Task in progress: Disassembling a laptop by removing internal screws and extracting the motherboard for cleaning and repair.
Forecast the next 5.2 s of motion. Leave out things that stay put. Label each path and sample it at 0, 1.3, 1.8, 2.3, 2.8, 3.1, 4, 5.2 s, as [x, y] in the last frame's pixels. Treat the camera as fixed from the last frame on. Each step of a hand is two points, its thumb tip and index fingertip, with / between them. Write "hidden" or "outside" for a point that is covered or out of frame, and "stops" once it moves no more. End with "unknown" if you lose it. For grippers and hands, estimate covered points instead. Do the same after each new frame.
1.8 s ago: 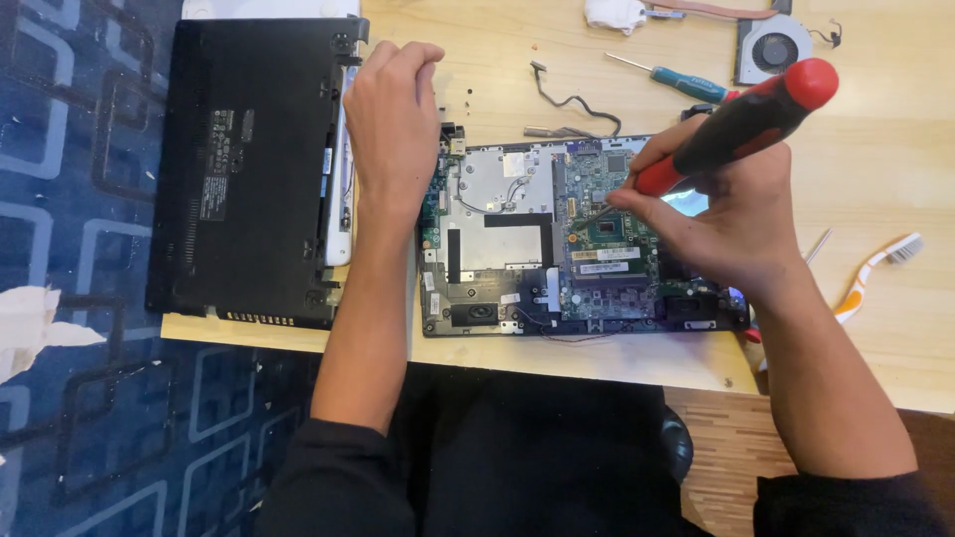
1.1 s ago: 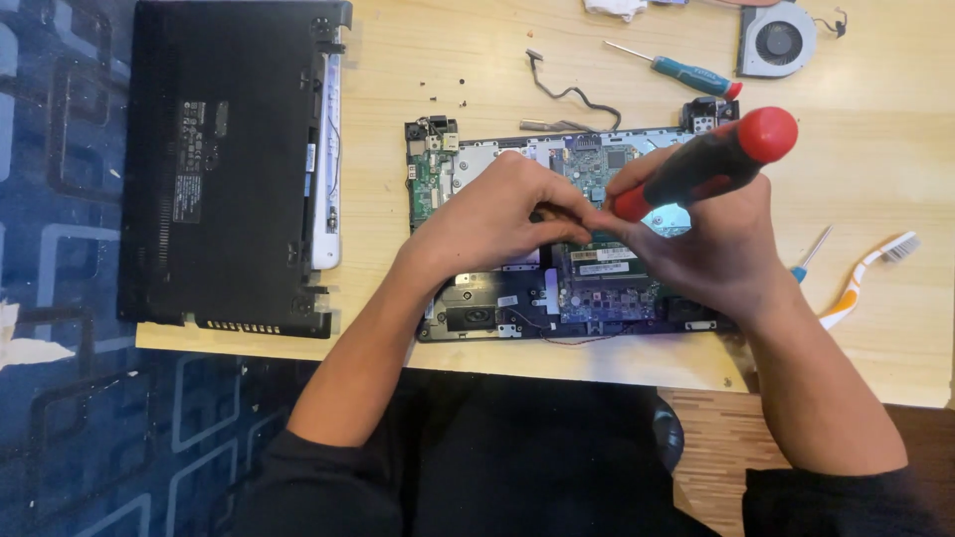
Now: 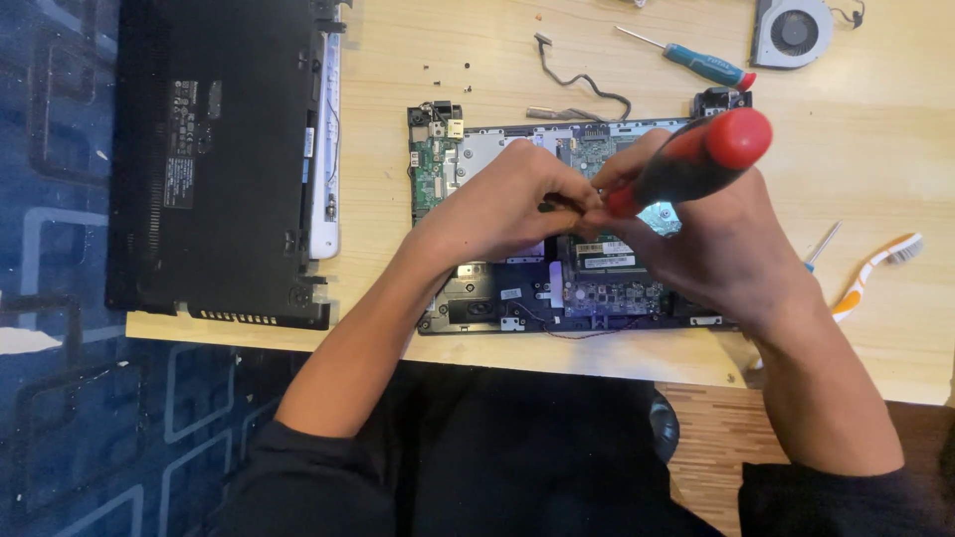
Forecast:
large red and black screwdriver: [671, 173] [670, 211] [641, 198] [678, 182] [662, 172] [807, 151] outside [909, 169]
left hand: [597, 227]/[603, 234] [609, 244]/[611, 227] [604, 240]/[592, 234] [593, 225]/[607, 220] [612, 247]/[571, 211] [598, 224]/[612, 200] [410, 63]/[419, 37] [742, 236]/[760, 225]
right hand: [592, 217]/[602, 181] [607, 226]/[588, 187] [603, 223]/[605, 218] [609, 217]/[597, 189] [605, 217]/[616, 201] [663, 184]/[674, 158] [878, 69]/[912, 58] [778, 204]/[795, 207]

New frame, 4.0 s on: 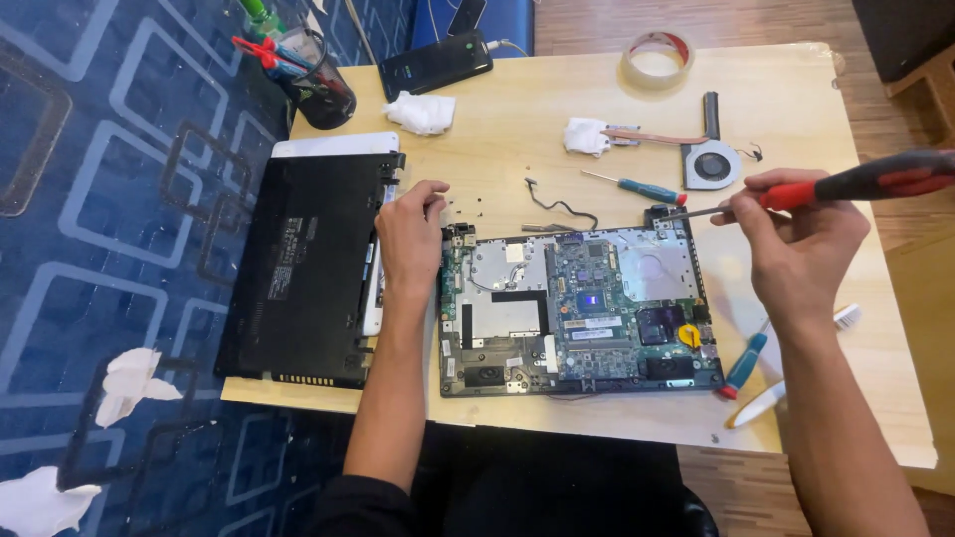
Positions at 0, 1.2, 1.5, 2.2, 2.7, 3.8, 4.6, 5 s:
large red and black screwdriver: [839, 186] [762, 250] [734, 250] [720, 269] [724, 251] [792, 274] [870, 313] [882, 313]
left hand: [439, 203]/[446, 187] [676, 305]/[691, 298] [663, 305]/[674, 302] [665, 314]/[644, 305] [658, 299]/[661, 295] [655, 313]/[673, 294] [425, 213]/[450, 195] [474, 180]/[469, 157]
right hand: [733, 192]/[748, 185] [690, 280]/[698, 280] [670, 285]/[673, 272] [668, 293]/[647, 281] [668, 284]/[659, 275] [694, 276]/[716, 269] [771, 294]/[812, 293] [777, 294]/[816, 294]

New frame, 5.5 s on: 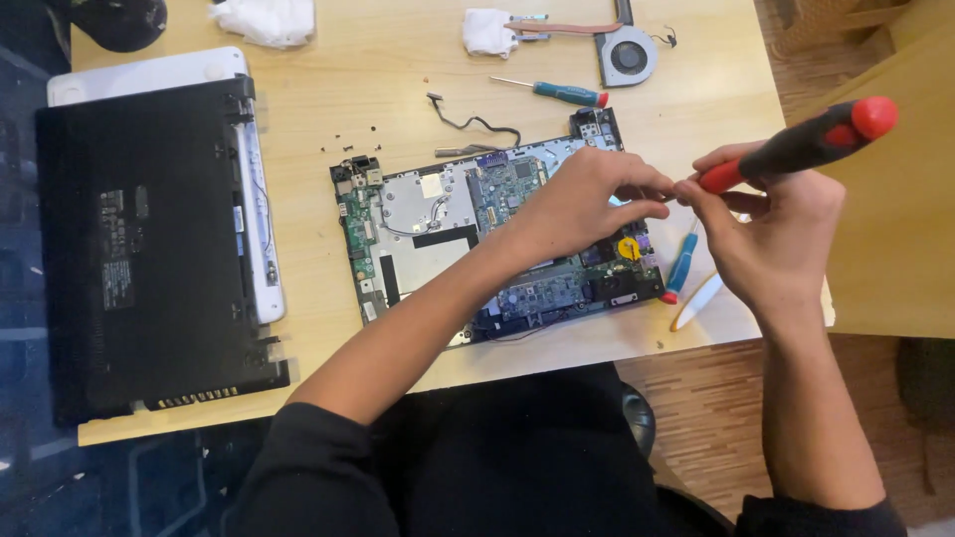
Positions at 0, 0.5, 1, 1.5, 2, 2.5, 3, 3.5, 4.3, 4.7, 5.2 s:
large red and black screwdriver: [776, 157] [776, 154] [775, 157] [766, 162] [771, 184] [752, 140] [736, 155] [757, 148] [857, 184] [939, 247] [898, 275]
left hand: [670, 216]/[678, 196] [666, 202]/[676, 195] [668, 201]/[677, 193] [663, 204]/[691, 184] [681, 218]/[644, 210] [675, 211]/[657, 207] [657, 210]/[666, 203] [673, 211]/[665, 196] [667, 210]/[683, 193] [641, 203]/[661, 214] [641, 192]/[679, 203]
right hand: [685, 182]/[700, 184] [685, 180]/[702, 179] [686, 177]/[701, 178] [674, 184]/[691, 174] [661, 182]/[687, 177] [665, 188]/[691, 181] [667, 192]/[680, 185] [646, 197]/[688, 148] [728, 177]/[753, 175] [801, 212]/[840, 213] [765, 253]/[806, 250]

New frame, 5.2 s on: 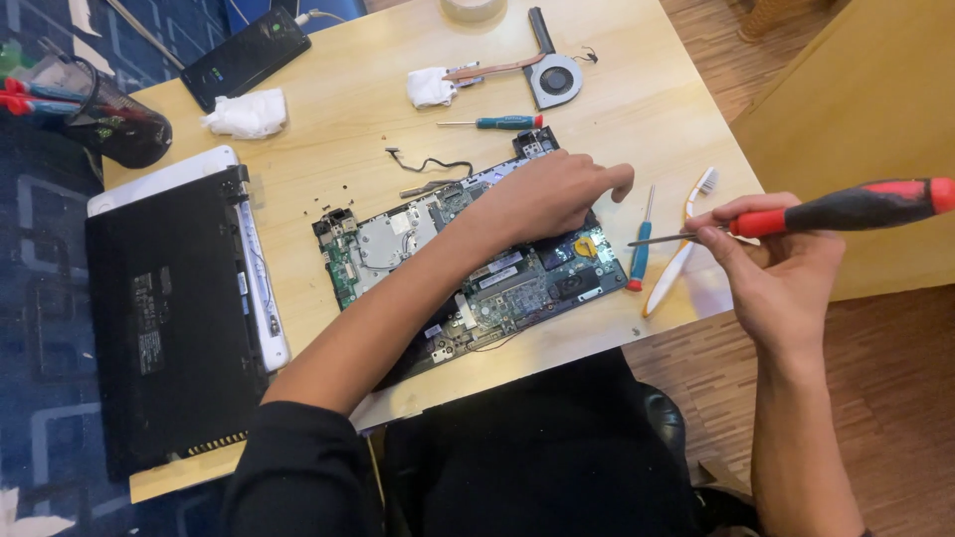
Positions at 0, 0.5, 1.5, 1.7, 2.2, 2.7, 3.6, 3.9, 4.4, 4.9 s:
large red and black screwdriver: [806, 216] [751, 215] [707, 197] [685, 199] [687, 200] [665, 210] [651, 187] [669, 179] [702, 219] [682, 208]
left hand: [579, 192]/[614, 194] [274, 207]/[300, 187] [621, 266]/[628, 260] [620, 262]/[624, 260] [619, 262]/[633, 253] [618, 255]/[609, 255] [633, 257]/[603, 247] [623, 253]/[626, 249] [632, 267]/[630, 258] [633, 269]/[620, 259]
right hand: [690, 222]/[722, 212] [659, 219]/[685, 219] [627, 233]/[645, 232] [626, 231]/[645, 230] [626, 236]/[645, 233] [620, 253]/[606, 243] [608, 228]/[630, 228] [607, 245]/[626, 207] [619, 252]/[639, 219] [608, 247]/[631, 229]

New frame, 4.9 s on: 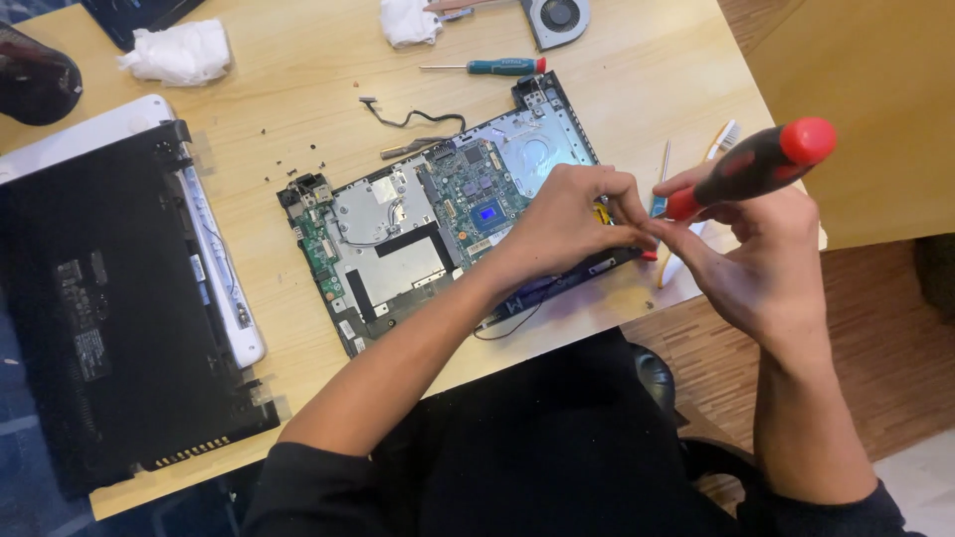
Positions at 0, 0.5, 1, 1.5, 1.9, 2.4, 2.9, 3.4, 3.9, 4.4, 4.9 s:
large red and black screwdriver: [731, 178] [807, 210] [748, 211] [690, 247] [679, 244] [576, 230] [587, 260] [563, 282] [556, 263] [576, 267] [564, 249]
left hand: [660, 246]/[646, 235] [626, 216]/[661, 208] [374, 199]/[355, 132] [224, 251]/[213, 173] [288, 213]/[262, 169] [524, 297]/[527, 274] [524, 297]/[526, 290] [517, 301]/[522, 290] [523, 294]/[518, 287] [534, 302]/[521, 293] [543, 296]/[516, 296]
right hand: [639, 223]/[667, 202] [691, 209]/[699, 213] [658, 215]/[674, 209] [602, 260]/[607, 260] [590, 259]/[590, 253] [546, 278]/[537, 272] [528, 294]/[522, 311] [520, 307]/[483, 288] [524, 290]/[521, 283] [521, 300]/[501, 274] [511, 300]/[522, 269]

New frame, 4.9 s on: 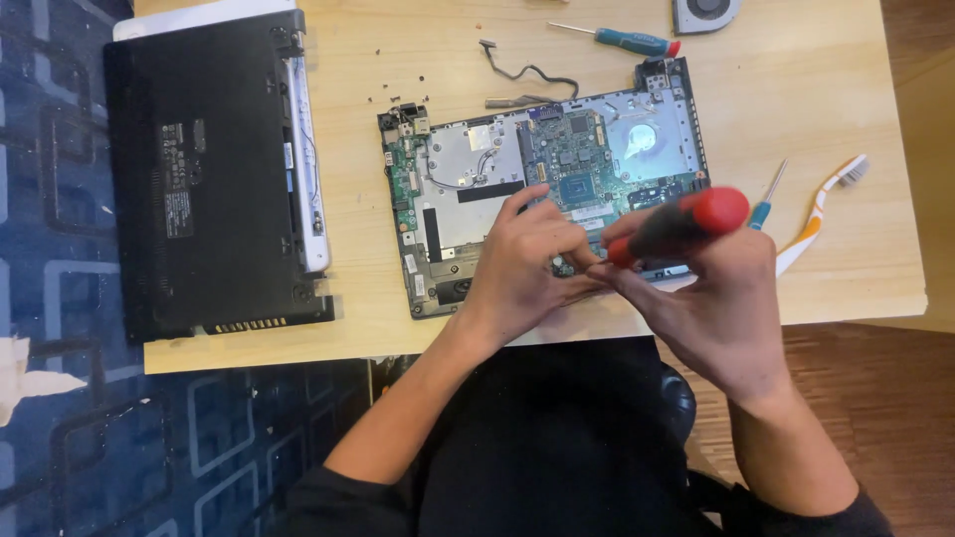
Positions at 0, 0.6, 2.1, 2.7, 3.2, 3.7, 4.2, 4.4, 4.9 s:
large red and black screwdriver: [666, 234] [698, 247] [816, 223] [795, 242] [785, 233] [742, 239] [752, 231] [710, 221] [722, 197]
left hand: [617, 280]/[590, 272] [612, 298]/[612, 255] [410, 143]/[385, 143] [621, 252]/[643, 202] [660, 267]/[684, 256] [668, 272]/[644, 267] [652, 265]/[663, 259] [674, 270]/[645, 267] [678, 266]/[638, 256]
right hand: [593, 272]/[614, 244] [601, 272]/[605, 247] [708, 223]/[743, 205] [693, 256]/[711, 237] [690, 250]/[699, 242] [658, 252]/[674, 238] [695, 265]/[632, 232] [666, 259]/[674, 241] [650, 249]/[676, 232]

